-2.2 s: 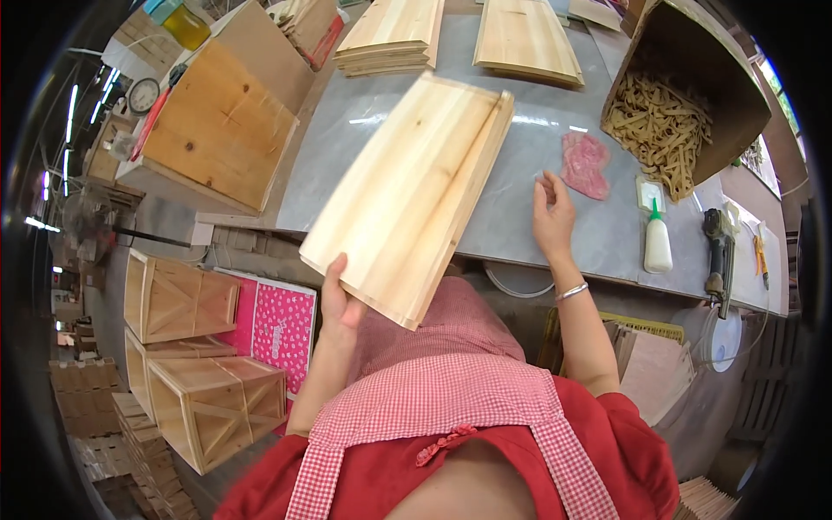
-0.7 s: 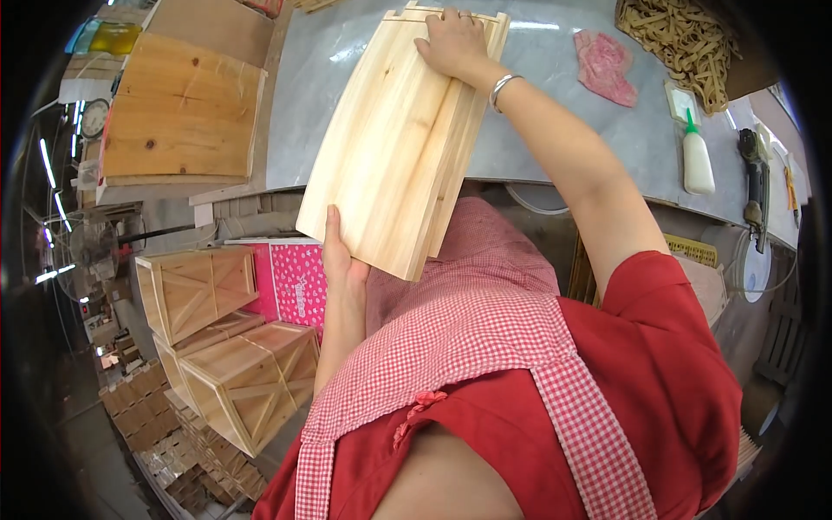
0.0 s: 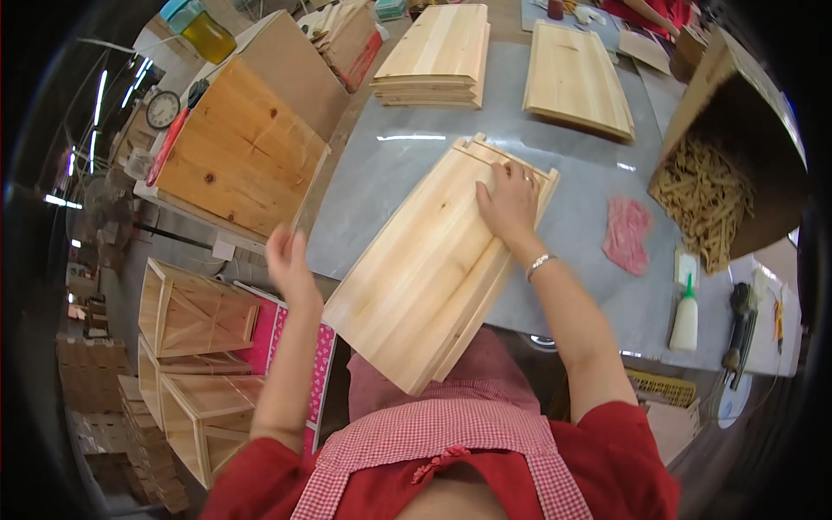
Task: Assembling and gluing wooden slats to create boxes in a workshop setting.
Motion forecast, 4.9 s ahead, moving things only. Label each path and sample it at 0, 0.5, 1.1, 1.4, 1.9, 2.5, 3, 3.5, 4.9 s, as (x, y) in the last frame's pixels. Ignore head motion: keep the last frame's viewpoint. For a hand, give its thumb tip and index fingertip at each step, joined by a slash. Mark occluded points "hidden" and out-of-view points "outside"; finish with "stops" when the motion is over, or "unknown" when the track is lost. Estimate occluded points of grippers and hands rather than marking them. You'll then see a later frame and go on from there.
grooved pine panel: (426, 263) (429, 253) (440, 245) (424, 259) (459, 289) (450, 318) stops
grooved pine panel: (487, 289) (495, 278) (505, 272) (489, 280) (493, 282) (477, 310) stops
grooved pine panel: (435, 45) (430, 47) (430, 75) (405, 72) (370, 279) (372, 324) (227, 339) (436, 280) (421, 327)
pine panel with cross brace: hidden hidden hidden hidden hidden (311, 293) (364, 319) (347, 299) (390, 282)
left hand: (299, 235)/(288, 227) (382, 73)/(378, 87) (368, 127)/(380, 136) (384, 102)/(389, 105) (305, 333)/(325, 313) (332, 361)/(334, 343) (253, 375)/(228, 345) (315, 356)/(322, 341) (329, 341)/(342, 320)
right hand: (481, 187)/(494, 171) (487, 193)/(500, 171) (494, 189)/(507, 168) (481, 188)/(492, 169) (556, 158)/(554, 147) (450, 196)/(465, 181) (354, 148)/(367, 104) (514, 207)/(525, 186) (497, 209)/(507, 186)

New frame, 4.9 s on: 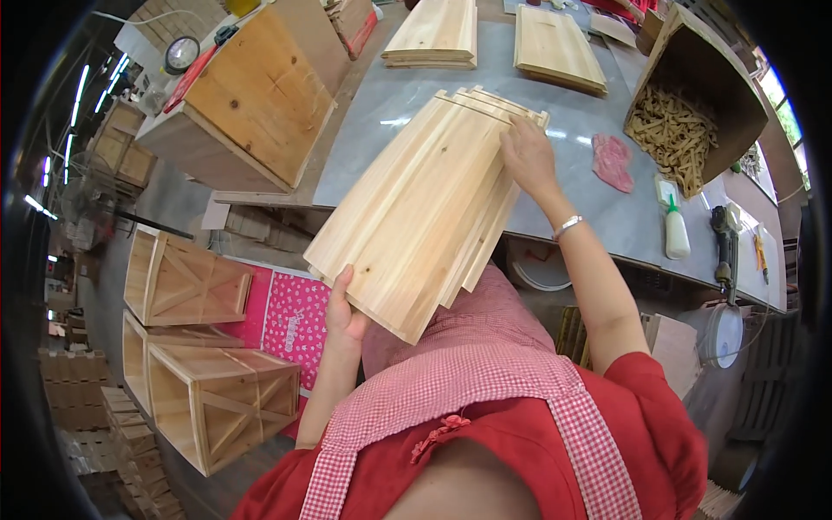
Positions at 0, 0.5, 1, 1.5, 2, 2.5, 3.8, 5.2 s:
pine panel with cross brace: (410, 208) (385, 226) (393, 209) (392, 208) (392, 207) (393, 205) (396, 204) (403, 197)
left hand: (350, 269)/(358, 255) (332, 298)/(338, 292) (333, 282)/(338, 275) (335, 274)/(337, 270) (315, 277)/(332, 267) (334, 290)/(355, 276) (330, 292)/(320, 281) (445, 165)/(452, 146)
right hand: (505, 135)/(512, 118) (444, 133)/(456, 121) (454, 124)/(469, 118) (456, 119)/(474, 115) (458, 123)/(474, 119) (470, 116)/(488, 115) (478, 128)/(480, 122) (667, 244)/(686, 247)

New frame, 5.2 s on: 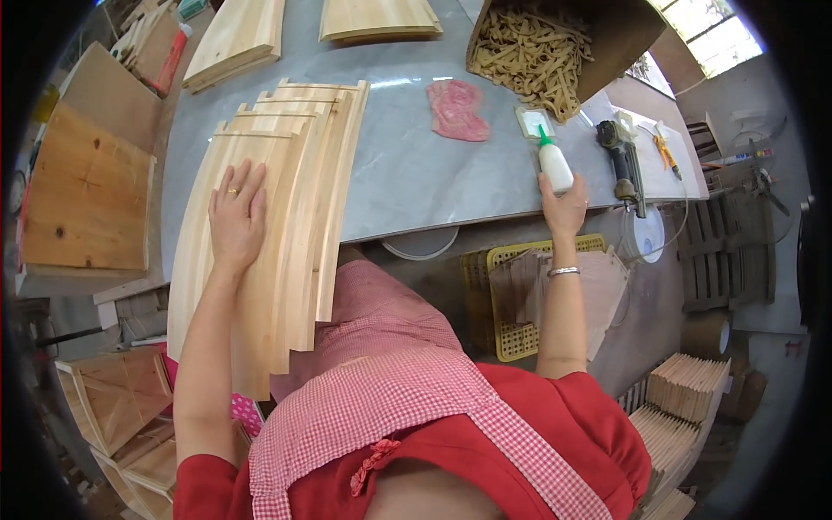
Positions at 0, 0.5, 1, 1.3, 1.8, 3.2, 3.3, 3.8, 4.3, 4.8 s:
white glue bottle with green nozzle: (554, 165) (479, 87) (293, 223) (309, 243) (322, 261) (327, 297) (365, 269) (386, 231) (401, 125) (344, 78)
pink cloth: (458, 109) (458, 109) (447, 103) (384, 115) (313, 157) (327, 183) (399, 172) (524, 177) (532, 178) (532, 178)
left hand: (259, 193)/(261, 167) (268, 196)/(259, 170) (301, 225)/(316, 197) (316, 246)/(335, 218) (286, 257)/(375, 237) (292, 284)/(389, 284) (332, 256)/(416, 266) (386, 222)/(399, 212) (342, 190)/(347, 162) (249, 199)/(233, 175)
right hand: (547, 179)/(572, 175) (474, 100)/(510, 90) (434, 110)/(445, 83) (398, 92)/(380, 99) (323, 125)/(312, 127) (334, 164)/(330, 153) (391, 148)/(385, 145) (506, 171)/(522, 146) (398, 141)/(429, 109) (339, 76)/(363, 61)

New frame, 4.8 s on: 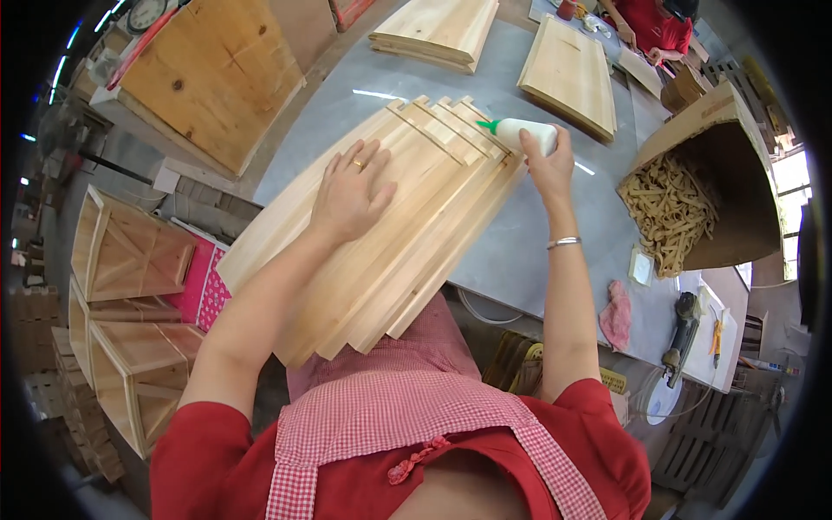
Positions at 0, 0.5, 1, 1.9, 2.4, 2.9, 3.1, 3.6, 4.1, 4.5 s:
white glue bottle with green nozzle: (524, 135) (505, 112) (555, 149) (524, 138) (480, 118) (521, 153) (526, 158) (438, 117) (521, 196) (523, 197)
right hand: (523, 133)/(545, 130) (502, 109)/(525, 101) (554, 152)/(572, 135) (526, 139)/(543, 124) (480, 119)/(504, 109) (520, 155)/(541, 139) (526, 156)/(548, 144) (435, 119)/(459, 101) (519, 201)/(542, 191) (532, 198)/(544, 201)

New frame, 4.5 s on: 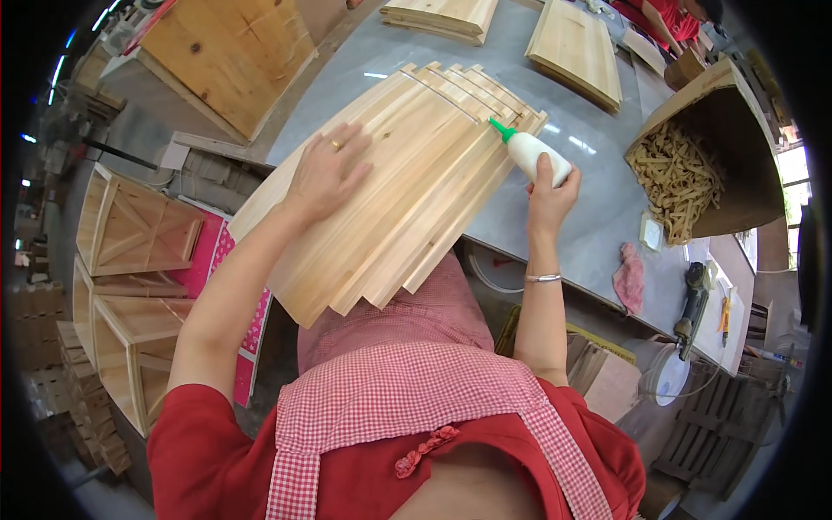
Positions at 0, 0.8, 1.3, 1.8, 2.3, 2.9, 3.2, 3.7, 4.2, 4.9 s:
white glue bottle with green nozzle: (534, 155) (393, 311) (363, 324) (555, 175) (547, 159) (436, 295) (422, 305) (546, 200) (564, 149) (470, 290)
right hand: (544, 154)/(555, 159) (396, 315)/(419, 285) (368, 333)/(383, 297) (568, 180)/(570, 185) (555, 159)/(567, 166) (441, 298)/(461, 275) (424, 312)/(446, 285) (560, 205)/(563, 203) (569, 147)/(581, 157) (476, 293)/(495, 276)

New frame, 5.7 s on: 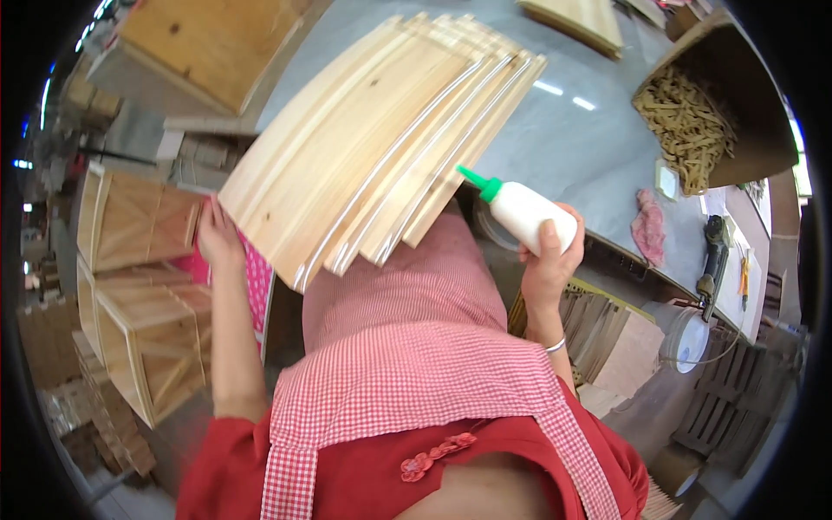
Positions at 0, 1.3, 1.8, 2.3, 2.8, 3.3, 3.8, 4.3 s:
grooved pine panel: (403, 162) (403, 162) (403, 162) (403, 162) (403, 162) (403, 162) (403, 162) (434, 112)
pine panel with cross brace: (335, 149) (335, 149) (335, 149) (335, 149) (335, 149) (335, 149) (338, 140) (285, 91)
white glue bottle with green nozzle: (528, 214) (583, 97) (537, 181) (504, 235) (585, 224) (671, 232) (677, 242) (677, 242)
right hand: (548, 221)/(553, 207) (589, 94)/(603, 102) (547, 182)/(563, 172) (511, 242)/(531, 221) (586, 244)/(609, 238) (671, 240)/(683, 251) (607, 210)/(625, 196) (317, 181)/(311, 147)

